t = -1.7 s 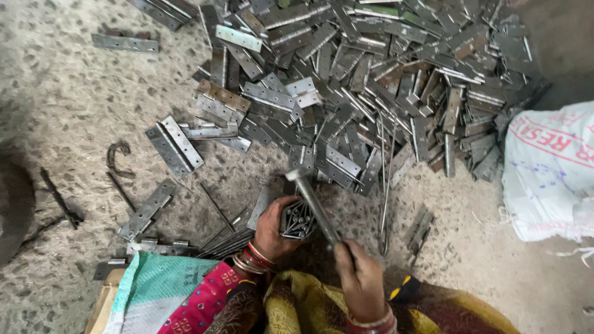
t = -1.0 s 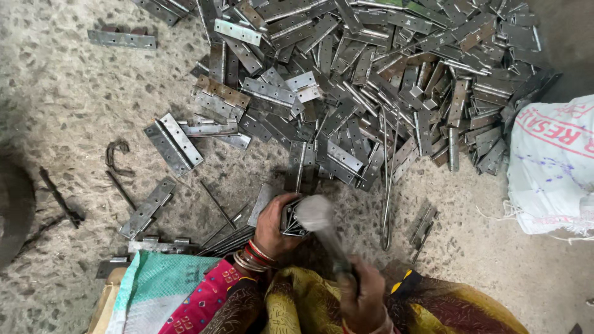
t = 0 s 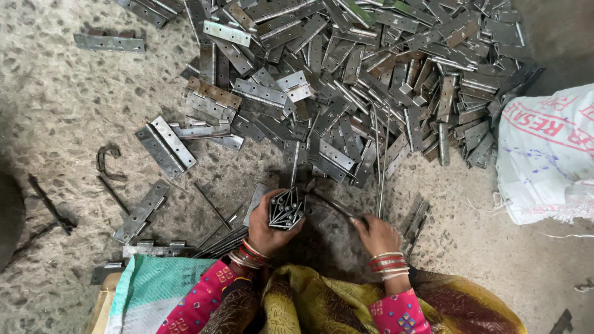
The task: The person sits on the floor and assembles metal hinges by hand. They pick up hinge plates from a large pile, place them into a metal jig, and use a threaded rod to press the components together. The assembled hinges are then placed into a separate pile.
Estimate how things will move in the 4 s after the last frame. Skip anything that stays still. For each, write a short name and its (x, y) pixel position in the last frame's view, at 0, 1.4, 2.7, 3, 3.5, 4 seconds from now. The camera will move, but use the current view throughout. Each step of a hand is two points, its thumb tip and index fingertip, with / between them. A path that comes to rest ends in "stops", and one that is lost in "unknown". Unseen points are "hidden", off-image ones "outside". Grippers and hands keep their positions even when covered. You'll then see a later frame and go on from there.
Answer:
bunch of steel hinges: (165, 147) (165, 147) (94, 177) (101, 175) (166, 176) (184, 178)
shiny silver hinge: (205, 133) (205, 133) (192, 131) (173, 152) hidden hidden
gray steel hinge: (210, 109) (210, 109) (210, 109) (210, 109) (210, 109) (210, 127)
left hand: (302, 221)/(282, 191) (119, 160)/(134, 151) (56, 167)/(72, 152) (55, 170)/(75, 147) (135, 168)/(154, 158) (166, 170)/(178, 166)
right hand: (352, 221)/(361, 219) (270, 197)/(280, 183) (201, 132)/(203, 121) (179, 154)/(186, 141) (218, 146)/(220, 125) (222, 147)/(228, 129)

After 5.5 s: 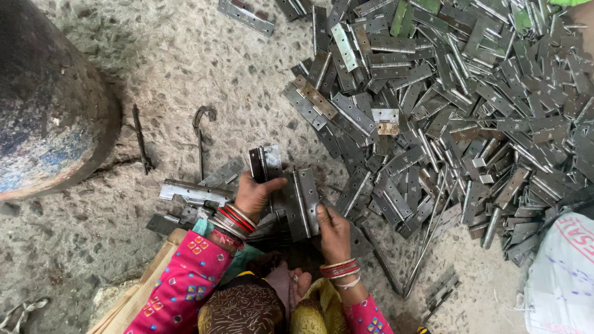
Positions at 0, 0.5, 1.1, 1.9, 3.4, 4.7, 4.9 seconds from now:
bunch of steel hinges: (267, 172) (276, 186) (261, 178) (263, 177) (258, 174) (273, 184) (277, 182)
hinge with one rusty leaf: (310, 101) (310, 101) (299, 112) hidden hidden hidden hidden
dark steel hinge: (355, 193) (355, 193) (355, 193) (355, 193) (355, 193) (353, 188) (323, 173)
left hand: (286, 182)/(282, 174) (289, 186)/(289, 176) (272, 170)/(274, 165) (277, 179)/(267, 166) (270, 178)/(269, 171) (285, 177)/(284, 172) (281, 175)/(284, 169)
right hand: (318, 208)/(312, 208) (319, 159)/(328, 174) (304, 116)/(312, 113) (343, 164)/(353, 156) (323, 237)/(330, 217) (362, 189)/(367, 193) (323, 190)/(328, 188)

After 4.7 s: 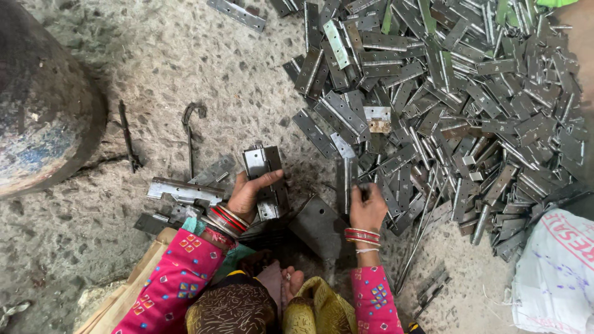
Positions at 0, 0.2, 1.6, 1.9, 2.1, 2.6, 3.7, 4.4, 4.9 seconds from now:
metal hammer: (369, 257) (369, 257) (369, 257) hidden hidden hidden hidden (373, 251) (404, 241)
bunch of steel hinges: (266, 181) (270, 179) (248, 168) (255, 178) (255, 177) (254, 176) (262, 182) (349, 231) (346, 242)
dark steel hinge: (347, 184) (317, 169) hidden hidden hidden hidden hidden hidden hidden
wide gray steel hinge: (343, 114) (343, 114) (343, 114) (338, 108) (337, 108) (283, 157) hidden hidden hidden
left hand: (278, 173)/(278, 169) (274, 171)/(277, 165) (264, 168)/(264, 166) (264, 175)/(263, 171) (266, 173)/(264, 170) (261, 164)/(265, 158) (271, 173)/(270, 161) (357, 250)/(351, 211) (352, 251)/(352, 221)
right hand: (356, 185)/(361, 189) (317, 187)/(322, 184) (266, 213)/(271, 195) (332, 129)/(345, 115) (333, 128)/(346, 116) (312, 152)/(307, 156) (305, 172)/(308, 173) (373, 270)/(387, 255) (394, 260)/(393, 260)

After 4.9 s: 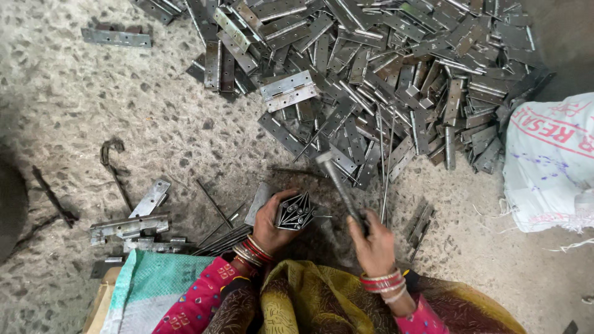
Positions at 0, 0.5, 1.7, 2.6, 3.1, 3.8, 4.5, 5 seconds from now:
metal hammer: (343, 192) (321, 205) (323, 206) (342, 209) hidden hidden (334, 211) (334, 211)
bunch of steel hinges: (294, 212) (292, 204) (296, 209) (233, 194) hidden hidden hidden hidden
left hand: (305, 218)/(293, 189) (307, 217)/(291, 184) (305, 217)/(294, 187) (236, 184)/(240, 177) unknown
right hand: (350, 214)/(354, 214) (334, 243)/(330, 227) (334, 233)/(332, 222) (348, 214)/(359, 205) (329, 205)/(334, 201) (318, 155)/(335, 140) (203, 192)/(209, 173) (297, 171)/(297, 159)

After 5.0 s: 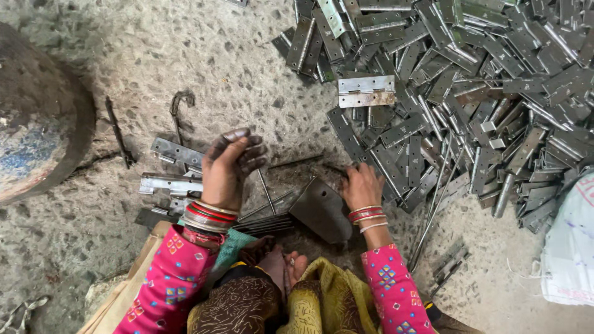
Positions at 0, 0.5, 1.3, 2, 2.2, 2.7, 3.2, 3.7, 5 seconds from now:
bunch of steel hinges: hidden hidden hidden hidden hidden hidden (301, 201) (273, 183) (272, 185)
thin metal pin: (266, 190) (266, 190) (256, 169) hidden hidden hidden hidden hidden hidden
dark steel hinge: (347, 134) (347, 134) (347, 134) (340, 120) (342, 121) (314, 175) hidden hidden hidden
dark steel hinge: (388, 171) (388, 171) (388, 171) (388, 171) (388, 171) (388, 171) (388, 171) (375, 174) hidden
left hand: (241, 141)/(244, 132) (234, 140)/(235, 132) (227, 137)/(230, 129) (249, 148)/(251, 140) (262, 157)/(266, 150) (268, 161)/(270, 153) (296, 181)/(292, 178) (273, 163)/(276, 162) (279, 175)/(282, 166)
right hand: (345, 181)/(348, 169) (333, 169)/(337, 157) (263, 185)/(270, 175) (329, 138)/(341, 125) (336, 131)/(347, 120) (328, 197)/(339, 185) (328, 194)/(324, 194) (385, 177)/(399, 174) (391, 177)/(398, 181)

